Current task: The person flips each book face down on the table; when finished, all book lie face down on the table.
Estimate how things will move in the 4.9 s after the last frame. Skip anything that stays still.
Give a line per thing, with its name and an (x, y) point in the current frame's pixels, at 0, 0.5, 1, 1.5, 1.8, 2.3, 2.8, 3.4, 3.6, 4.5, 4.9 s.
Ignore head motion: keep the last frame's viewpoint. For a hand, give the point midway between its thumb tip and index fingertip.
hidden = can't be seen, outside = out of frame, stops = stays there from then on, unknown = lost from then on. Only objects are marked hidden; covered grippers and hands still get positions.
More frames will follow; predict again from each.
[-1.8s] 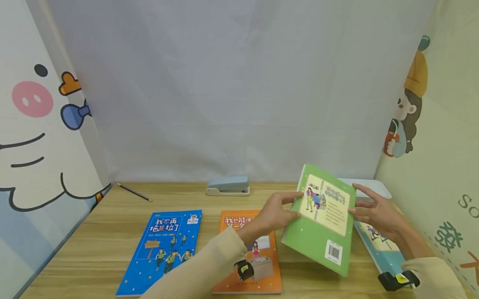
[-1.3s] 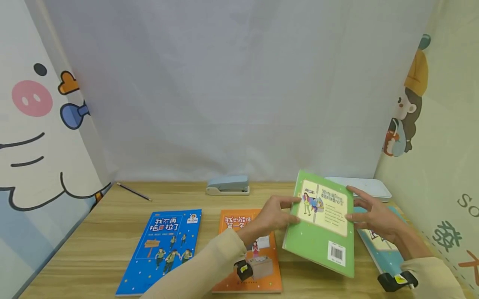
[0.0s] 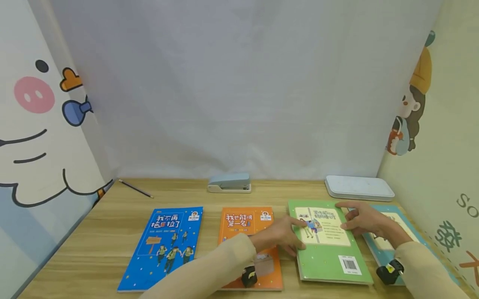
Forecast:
left hand: (299, 232) (301, 233) (302, 234) (303, 234) (303, 235) (290, 219) (270, 220) (251, 244) (248, 255) (246, 267) (246, 267)
right hand: (329, 212) (329, 213) (331, 212) (333, 212) (335, 211) (325, 200) (292, 196) (268, 201) (264, 203) (257, 205) (258, 206)

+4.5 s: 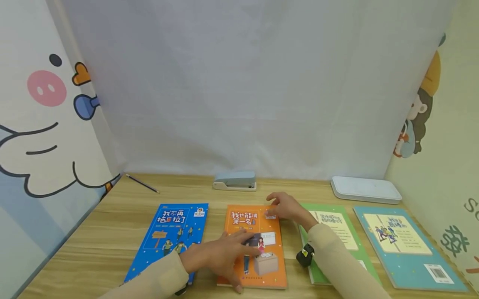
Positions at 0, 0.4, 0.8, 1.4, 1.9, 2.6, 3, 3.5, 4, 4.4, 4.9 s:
orange book: (253, 244) (253, 244) (253, 243) (252, 241) (251, 235) (252, 219) (254, 207) (253, 199) (253, 197) (259, 193) (263, 191)
left hand: (250, 264) (250, 264) (250, 265) (250, 261) (253, 247) (258, 229) (268, 226) (268, 229) (262, 215) (254, 207) (252, 202)
right hand: (261, 203) (263, 204) (264, 206) (264, 201) (267, 192) (271, 179) (274, 172) (276, 170) stops

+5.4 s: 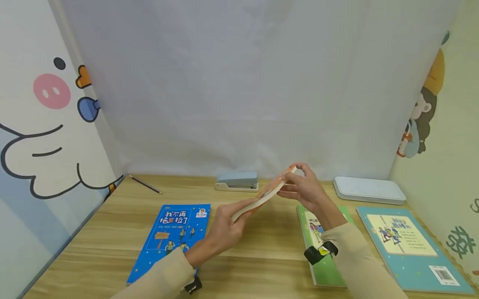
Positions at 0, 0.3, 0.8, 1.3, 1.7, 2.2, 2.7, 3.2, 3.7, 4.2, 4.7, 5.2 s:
orange book: (265, 195) (261, 193) (259, 190) (261, 186) (263, 188) (264, 191) (266, 194) (267, 195) (264, 197) (259, 209) (258, 213) (258, 219)
left hand: (253, 202) (247, 196) (241, 189) (238, 183) (238, 183) (239, 186) (243, 187) (243, 188) (241, 185) (241, 196) (237, 198) (234, 203)
right hand: (280, 170) (279, 167) (282, 169) (284, 172) (282, 174) (283, 183) (286, 185) (289, 185) (288, 188) stops

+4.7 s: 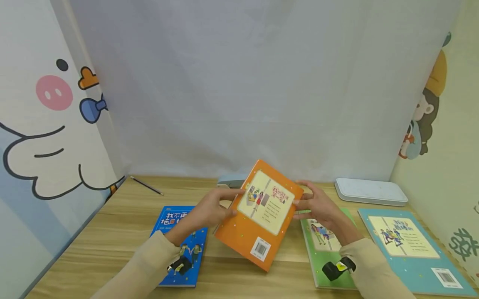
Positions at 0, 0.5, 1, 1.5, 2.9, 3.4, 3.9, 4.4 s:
orange book: (260, 214) (260, 220) (259, 229) (259, 236) (260, 241) stops
left hand: (238, 199) (235, 204) (237, 219) (238, 230) (239, 235) (230, 231) (209, 223) (191, 233)
right hand: (288, 189) (286, 191) (283, 196) (278, 203) (278, 206) (281, 196) (256, 191) (233, 196)

